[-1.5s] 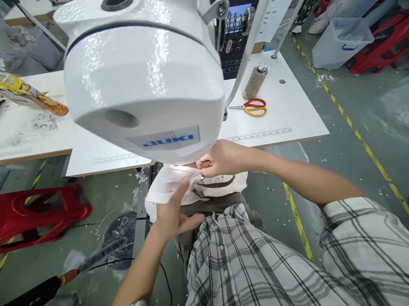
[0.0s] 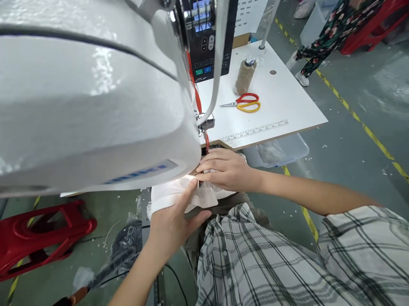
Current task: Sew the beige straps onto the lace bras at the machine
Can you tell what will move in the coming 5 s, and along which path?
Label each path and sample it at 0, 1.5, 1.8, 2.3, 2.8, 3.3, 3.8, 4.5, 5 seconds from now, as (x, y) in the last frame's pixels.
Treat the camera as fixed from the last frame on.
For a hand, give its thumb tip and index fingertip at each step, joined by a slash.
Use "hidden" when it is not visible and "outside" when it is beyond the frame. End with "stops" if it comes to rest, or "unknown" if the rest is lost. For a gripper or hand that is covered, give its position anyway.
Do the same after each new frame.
pale pink lace bra with beige straps: (195, 192) (218, 180) (212, 180) (207, 182) (202, 184) (229, 187) (213, 192) (205, 195) (212, 189)
left hand: (203, 207)/(194, 181) (197, 193)/(189, 171) (203, 190)/(190, 172) (203, 191)/(189, 173) (205, 196)/(173, 174) (230, 229)/(229, 208) (218, 204)/(216, 217) (204, 202)/(210, 212) (207, 199)/(206, 208)

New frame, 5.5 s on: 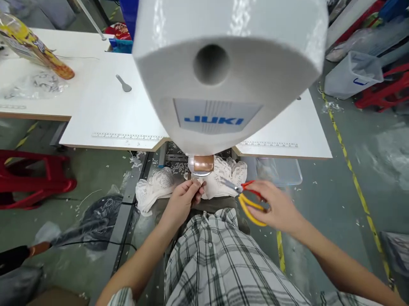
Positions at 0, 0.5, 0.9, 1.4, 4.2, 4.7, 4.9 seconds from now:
pale pink lace bra with beige straps: (195, 182) (194, 187) (189, 186) (187, 186) (206, 174) stops
red and yellow scissors: (246, 196) (225, 199) (229, 204) (219, 200) hidden hidden hidden
left hand: (205, 181)/(200, 190) (201, 189)/(200, 199) (192, 187)/(194, 195) (192, 189)/(193, 198) (205, 181)/(202, 164) (202, 179)/(200, 159) (203, 179)/(202, 158)
right hand: (249, 199)/(245, 187) (227, 207)/(223, 197) (230, 214)/(225, 200) (216, 207)/(211, 196) unknown

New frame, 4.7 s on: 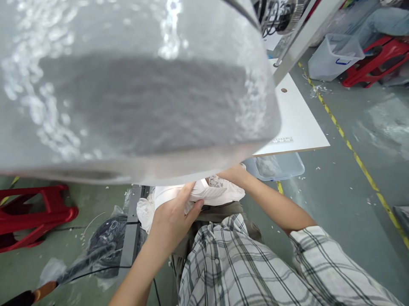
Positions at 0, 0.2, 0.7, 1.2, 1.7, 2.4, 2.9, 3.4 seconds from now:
pale pink lace bra with beige straps: (201, 191) (202, 191) (214, 189) (215, 192) (219, 192) (228, 187) (226, 199) (240, 199)
left hand: (197, 199)/(192, 177) (198, 199)/(193, 175) (201, 197)/(195, 179) (200, 195)/(192, 181) (193, 191)/(185, 178) (205, 208)/(192, 186) (234, 240)/(221, 208) (225, 222)/(241, 208)

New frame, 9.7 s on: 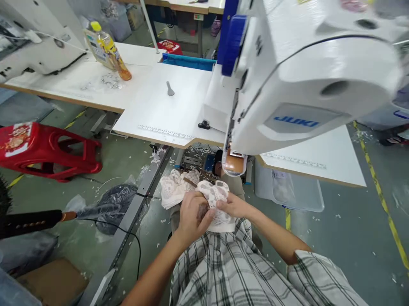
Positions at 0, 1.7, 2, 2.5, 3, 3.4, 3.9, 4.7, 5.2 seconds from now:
pale pink lace bra with beige straps: (201, 197) (254, 207) (256, 203) (246, 198) (240, 197) (244, 196) (244, 189) (255, 186) (254, 187)
left hand: (212, 206)/(208, 203) (227, 193)/(224, 193) (221, 182)/(224, 184) (256, 204)/(255, 200) (245, 194)/(246, 197) (242, 194)/(244, 196) (243, 191)/(243, 195) (255, 182)/(256, 184) (258, 184)/(258, 185)
right hand: (214, 202)/(206, 204) outside (349, 170)/(332, 179) (253, 205)/(262, 216) (254, 193)/(252, 197) (248, 206)/(244, 207) (252, 198)/(248, 205) (263, 188)/(257, 192) (266, 182)/(270, 191)

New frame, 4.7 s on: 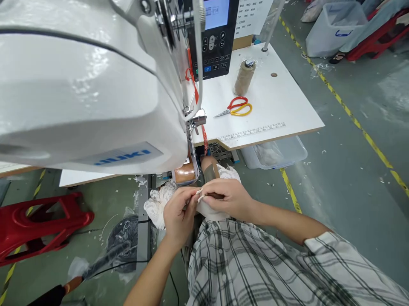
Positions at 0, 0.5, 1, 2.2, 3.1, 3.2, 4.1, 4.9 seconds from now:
pale pink lace bra with beige straps: (198, 197) (194, 201) (193, 199) (187, 187) (195, 183) (197, 183) (194, 179) (188, 190)
left hand: (196, 194)/(202, 192) (196, 197)/(200, 195) (199, 193)/(202, 191) (169, 184)/(181, 177) (177, 184)/(183, 172) (179, 184)/(183, 172) (177, 179)/(181, 172) (185, 196)/(189, 196)
right hand: (206, 195)/(202, 202) (206, 189)/(212, 197) (208, 193)/(206, 200) (192, 174)/(184, 174) (192, 161)/(178, 155) (192, 160)/(179, 155) (194, 161)/(180, 156) (200, 180)/(203, 182)

